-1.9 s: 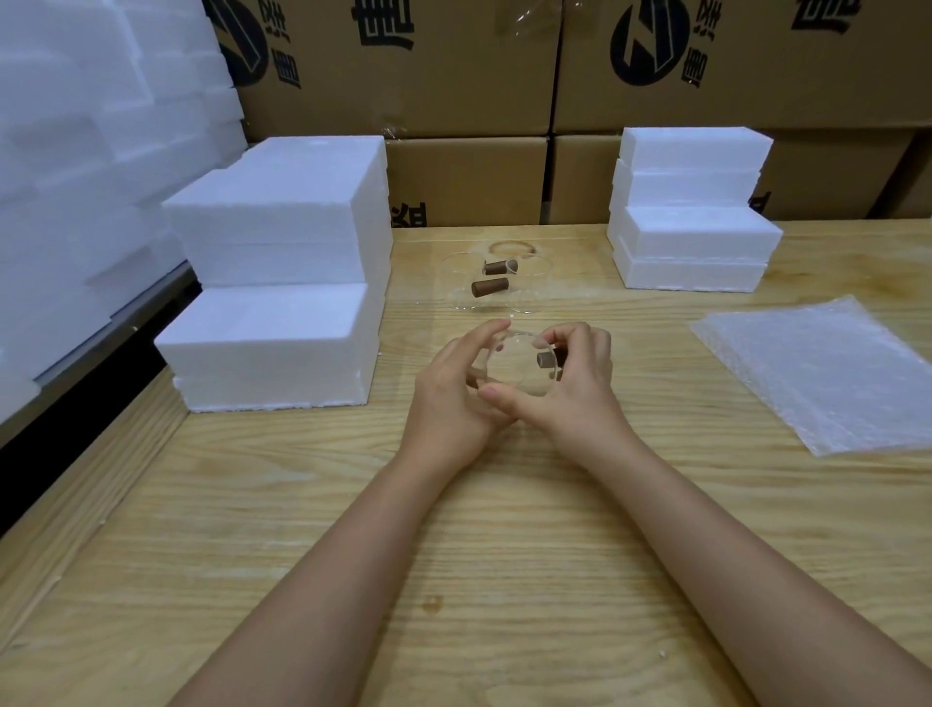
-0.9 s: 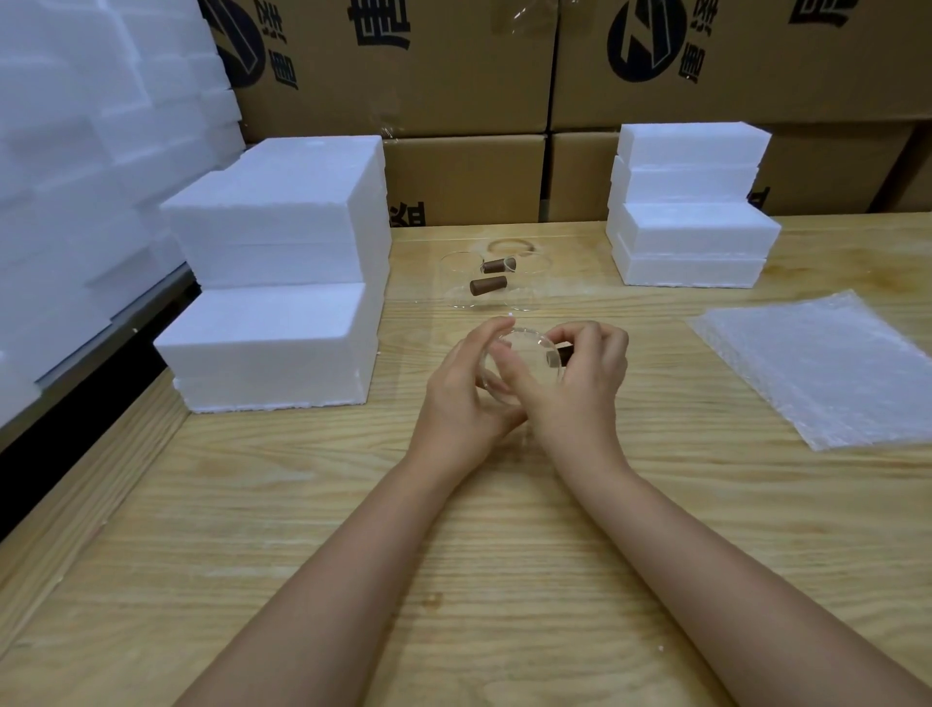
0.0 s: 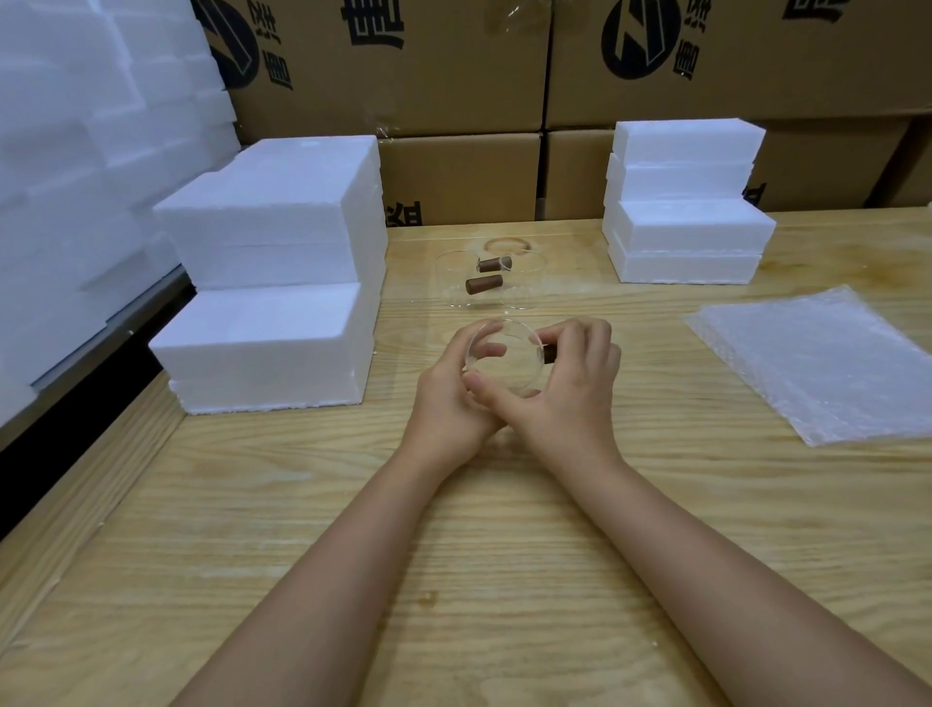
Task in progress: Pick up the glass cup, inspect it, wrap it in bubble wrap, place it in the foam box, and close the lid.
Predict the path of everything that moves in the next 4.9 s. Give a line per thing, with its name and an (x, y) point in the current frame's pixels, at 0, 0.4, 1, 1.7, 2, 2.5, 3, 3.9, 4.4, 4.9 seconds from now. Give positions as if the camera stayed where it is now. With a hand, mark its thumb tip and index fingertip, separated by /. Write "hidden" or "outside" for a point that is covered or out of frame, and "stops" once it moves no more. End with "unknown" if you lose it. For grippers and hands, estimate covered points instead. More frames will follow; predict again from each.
glass cup with wooden handle: (507, 360) (510, 364) (509, 347) (515, 331) (516, 330) (526, 321) (514, 322) (515, 322) (519, 324) (501, 334)
left hand: (544, 396)/(512, 324) (533, 384)/(514, 307) (512, 372)/(503, 338) (511, 356)/(502, 330) (506, 360)/(491, 322) (493, 342)/(489, 315) (507, 359)/(490, 324) (496, 332)/(499, 328) (509, 353)/(485, 321) (490, 326)/(514, 320)
right hand: (459, 377)/(531, 342) (570, 316)/(566, 320) (561, 325)/(574, 314) (551, 327)/(524, 330) (560, 324)/(541, 329) (544, 324)/(548, 317) (545, 317)/(552, 305) (551, 316)/(535, 298) (534, 322)/(543, 292) (531, 321)/(512, 324)

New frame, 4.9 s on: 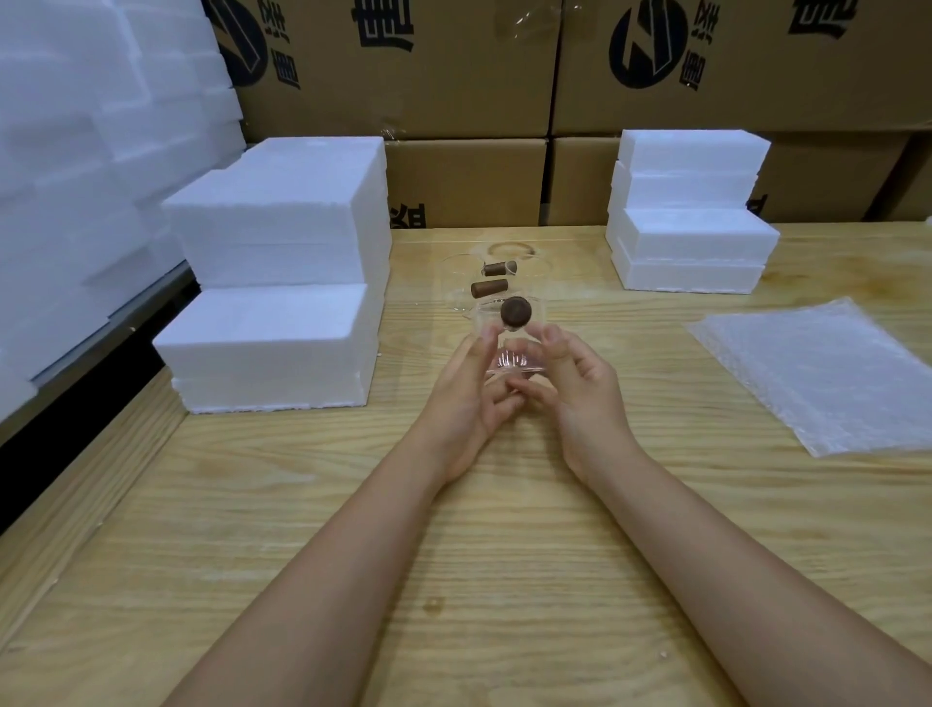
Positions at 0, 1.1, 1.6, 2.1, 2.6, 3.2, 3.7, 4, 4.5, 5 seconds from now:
glass cup with wooden handle: (510, 338) (515, 352) (514, 371) (494, 354) (510, 354) (509, 344) (505, 342) (524, 362) stops
left hand: (499, 331)/(522, 325) (563, 367)/(491, 321) (512, 343)/(535, 358) (493, 345)/(518, 339) (499, 350)/(519, 337) (512, 360)/(497, 322) (538, 364)/(491, 310) (551, 405)/(520, 317) (533, 401)/(513, 326) (534, 400)/(519, 320)
right hand: (540, 327)/(520, 329) (587, 312)/(576, 353) (517, 341)/(532, 325) (494, 369)/(507, 316) (543, 336)/(551, 319) (527, 343)/(528, 333) (553, 328)/(520, 331) (576, 336)/(550, 349) (570, 337)/(567, 335) (572, 341)/(567, 338)

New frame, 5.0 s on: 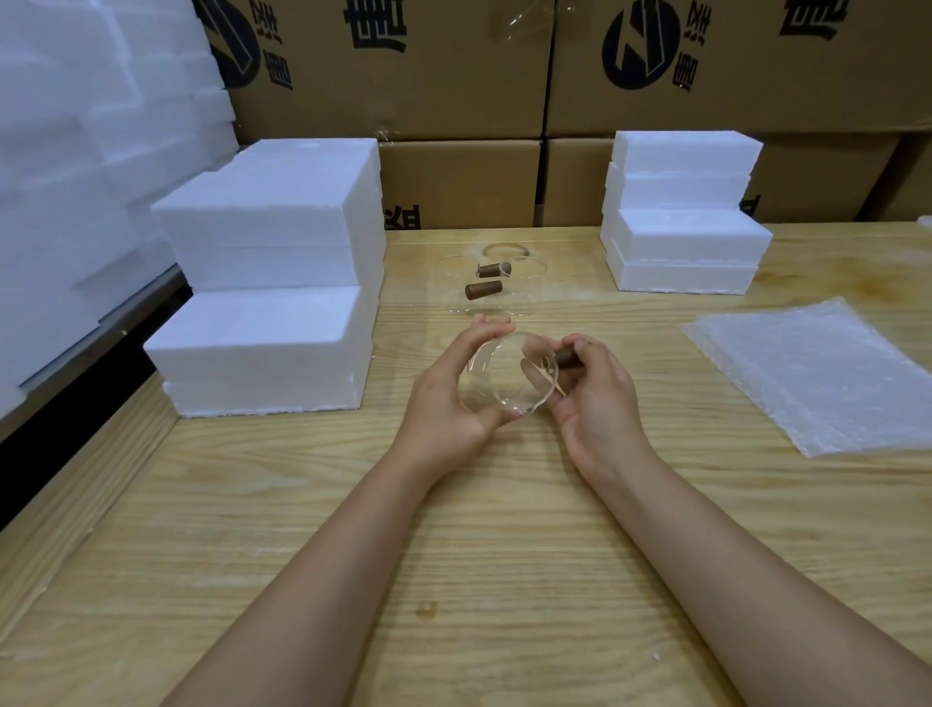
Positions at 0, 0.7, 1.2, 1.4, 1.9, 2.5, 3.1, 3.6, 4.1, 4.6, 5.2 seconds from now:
glass cup with wooden handle: (515, 370) (497, 373) (470, 364) (461, 365) (454, 366) stops
bubble wrap bag: (820, 375) (820, 375) (820, 375) (827, 364) (761, 276) (572, 366) (572, 418) (550, 405) (496, 349) (522, 384) (529, 374)
bubble wrap bag: hidden hidden hidden hidden hidden hidden (606, 435) (600, 439) (689, 334) (749, 392) (749, 392)
left hand: (527, 403)/(512, 322) (520, 413)/(494, 339) (507, 379)/(464, 329) (489, 372)/(445, 332) (488, 378)/(409, 316) (554, 386)/(538, 335) (510, 346)/(498, 355) (503, 361)/(509, 362) (492, 350)/(500, 350) (532, 345)/(516, 364) (555, 353)/(528, 379)
right hand: (566, 343)/(560, 340) (561, 333)/(558, 337) (710, 329)/(714, 311) (741, 379)/(761, 372) (813, 312)/(806, 301) (643, 390)/(640, 384) (602, 357)/(606, 362) (585, 336)/(581, 335) (734, 322)/(736, 318) (844, 290)/(902, 270) (556, 316)/(543, 316)

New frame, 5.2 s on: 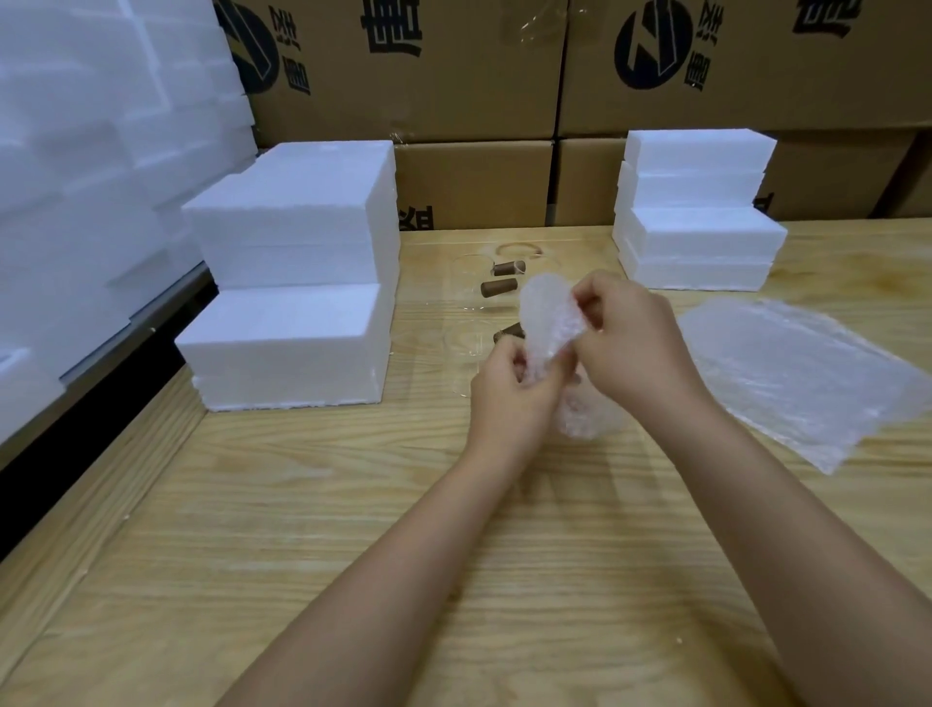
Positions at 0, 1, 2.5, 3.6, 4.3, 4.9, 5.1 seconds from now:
glass cup with wooden handle: (472, 361) hidden (547, 205) (511, 327) (504, 250) (550, 233) (548, 235)
bubble wrap bag: (561, 357) (548, 373) (518, 364) (509, 342) (539, 352) (550, 333) (550, 339)
left hand: (574, 346)/(547, 372) (512, 348)/(518, 387) (461, 300)/(466, 292) (480, 280)/(492, 306) (491, 307)/(488, 308) (474, 332)/(538, 338) (498, 338)/(507, 324)
right hand: (575, 310)/(562, 310) (540, 393)/(532, 380) (604, 221)/(596, 225) (550, 303)/(552, 303) (554, 268)/(530, 276) (604, 247)/(593, 255) (604, 247)/(591, 256)

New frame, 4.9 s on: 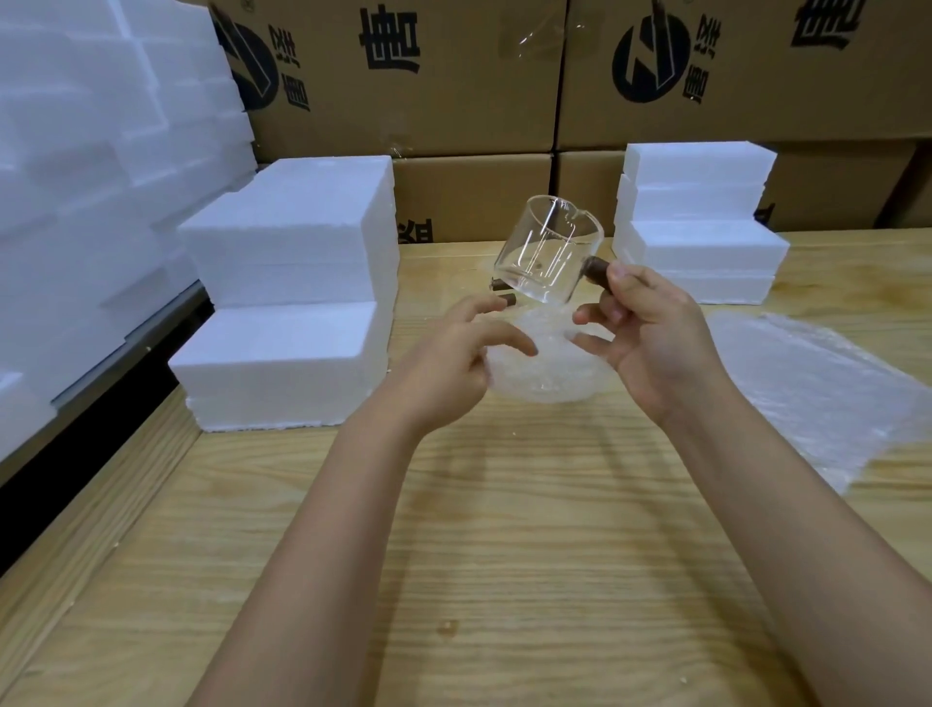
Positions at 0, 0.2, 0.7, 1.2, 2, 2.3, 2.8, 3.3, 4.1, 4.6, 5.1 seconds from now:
glass cup with wooden handle: (548, 251) (545, 253) (534, 337) (539, 341) (536, 338) (538, 310) (531, 326) (499, 355) (516, 357) (519, 362) (518, 367)
bubble wrap bag: (546, 357) (546, 361) (531, 356) (539, 345) (551, 335) (557, 314) (554, 332) (528, 363) (546, 321) (554, 319) (551, 335)
left hand: (470, 352)/(535, 358) (495, 357)/(504, 342) (537, 386)/(505, 299) (506, 326)/(526, 306) (558, 338)/(491, 241) (483, 321)/(511, 317) (524, 343)/(520, 330) (503, 325)/(529, 325) (485, 291)/(505, 288) (491, 300)/(508, 310) (495, 323)/(495, 309)
right hand: (601, 267)/(590, 275) (601, 267)/(588, 277) (587, 309)/(588, 313) (564, 322)/(571, 320) (566, 335)/(557, 332) (581, 324)/(574, 322) (569, 329)/(563, 333) (572, 331)/(585, 400) (554, 339)/(549, 334) (580, 308)/(558, 321) (601, 278)/(573, 314)

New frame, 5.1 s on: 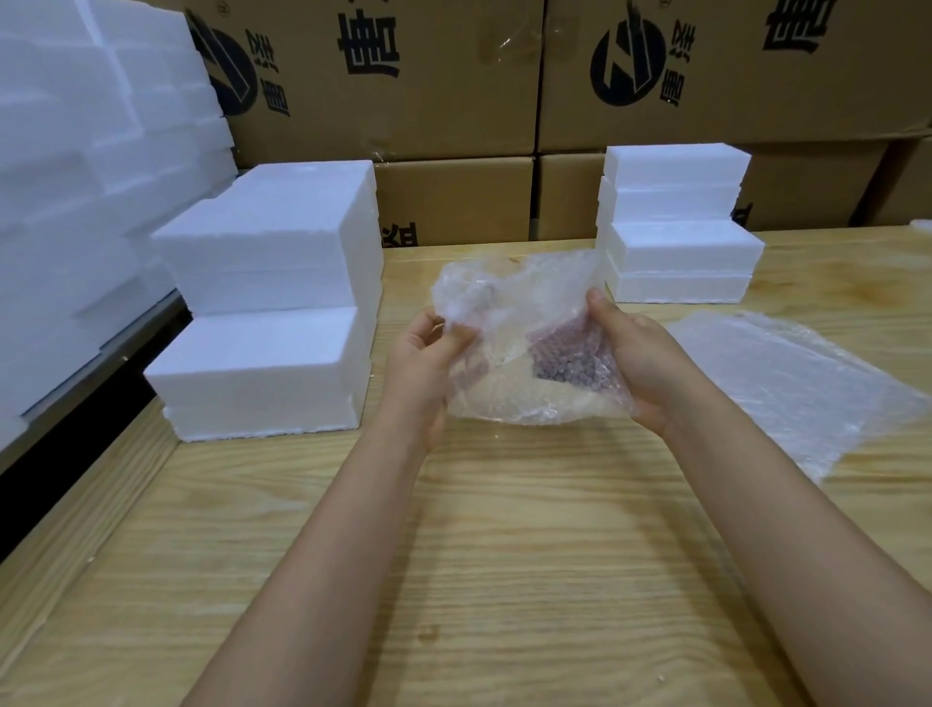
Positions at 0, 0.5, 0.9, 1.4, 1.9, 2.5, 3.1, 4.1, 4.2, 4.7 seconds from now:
glass cup with wooden handle: (498, 370) (523, 395) (531, 401) (513, 388) (500, 373) (494, 379) (522, 379) (463, 375) stops
bubble wrap bag: (530, 338) (540, 378) (543, 398) (518, 388) (502, 367) (496, 377) (529, 378) (468, 373) stops
left hand: (474, 327)/(473, 313) (512, 331)/(517, 306) (538, 371)/(538, 349) (503, 380)/(520, 326) (491, 369)/(476, 341) (470, 380)/(472, 321) (539, 420)/(510, 344) (613, 268)/(580, 263) (621, 267)/(587, 264) (632, 244)/(613, 240)
right hand: (578, 281)/(552, 316) (530, 375)/(514, 373) (526, 379)/(506, 367) (523, 407)/(521, 395) (506, 377)/(496, 377) (499, 375)/(497, 336) (559, 325)/(555, 352) (756, 254)/(759, 252) (772, 250)/(787, 255) (761, 236)/(742, 256)

